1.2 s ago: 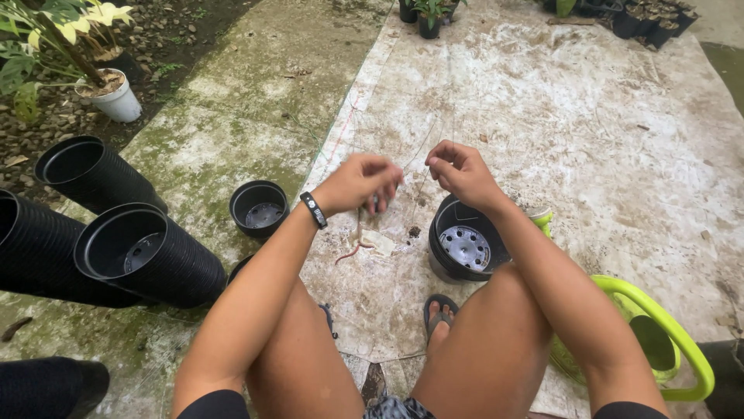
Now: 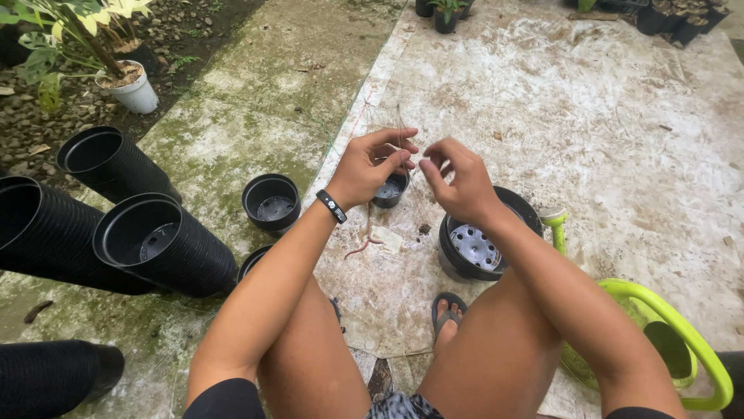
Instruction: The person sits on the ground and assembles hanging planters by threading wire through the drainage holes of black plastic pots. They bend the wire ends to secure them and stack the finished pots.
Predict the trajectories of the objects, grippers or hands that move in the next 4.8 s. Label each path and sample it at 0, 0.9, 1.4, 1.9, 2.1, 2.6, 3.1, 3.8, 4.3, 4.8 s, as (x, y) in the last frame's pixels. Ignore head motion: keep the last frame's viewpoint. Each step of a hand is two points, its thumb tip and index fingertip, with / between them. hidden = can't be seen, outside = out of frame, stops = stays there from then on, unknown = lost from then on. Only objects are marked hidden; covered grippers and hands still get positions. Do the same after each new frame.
thin metal hanger wire: (402, 149) (410, 143) (404, 139) (405, 134) (401, 136) (391, 138) (374, 135) (364, 129) (391, 135) (362, 130)
left hand: (405, 155)/(415, 134) (409, 163)/(416, 154) (395, 149)/(408, 133) (397, 138)/(399, 144) (389, 139)/(390, 142) (389, 127)/(389, 127) (376, 112)/(375, 116) (357, 110)/(359, 111) (396, 130)/(393, 131) (330, 97)/(330, 101)
right hand: (422, 162)/(425, 158) (423, 177)/(419, 165) (431, 169)/(427, 164) (444, 159)/(444, 156) (455, 154)/(454, 152) (439, 168)/(437, 164) (427, 170)/(424, 167) (418, 172)/(421, 157) (393, 145)/(392, 140) (378, 174)/(379, 181)

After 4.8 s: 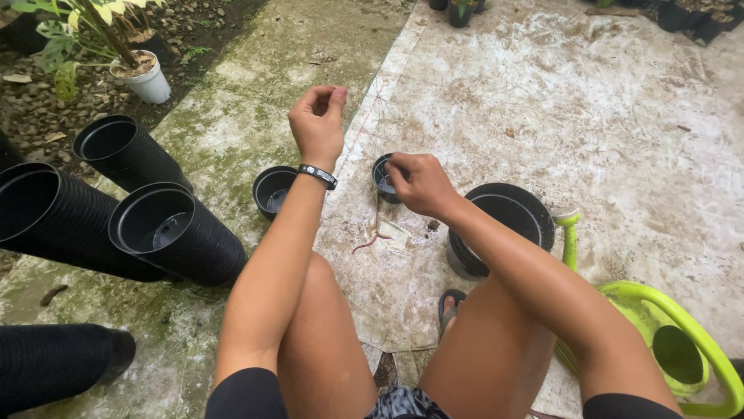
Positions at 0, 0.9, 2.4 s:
thin metal hanger wire: (374, 122) (367, 124) (397, 128)
left hand: (343, 88)/(343, 93) (329, 80)/(328, 85) (395, 130)/(396, 122)
right hand: (389, 167)/(390, 174) (438, 187)/(430, 178) (416, 150)/(421, 120)

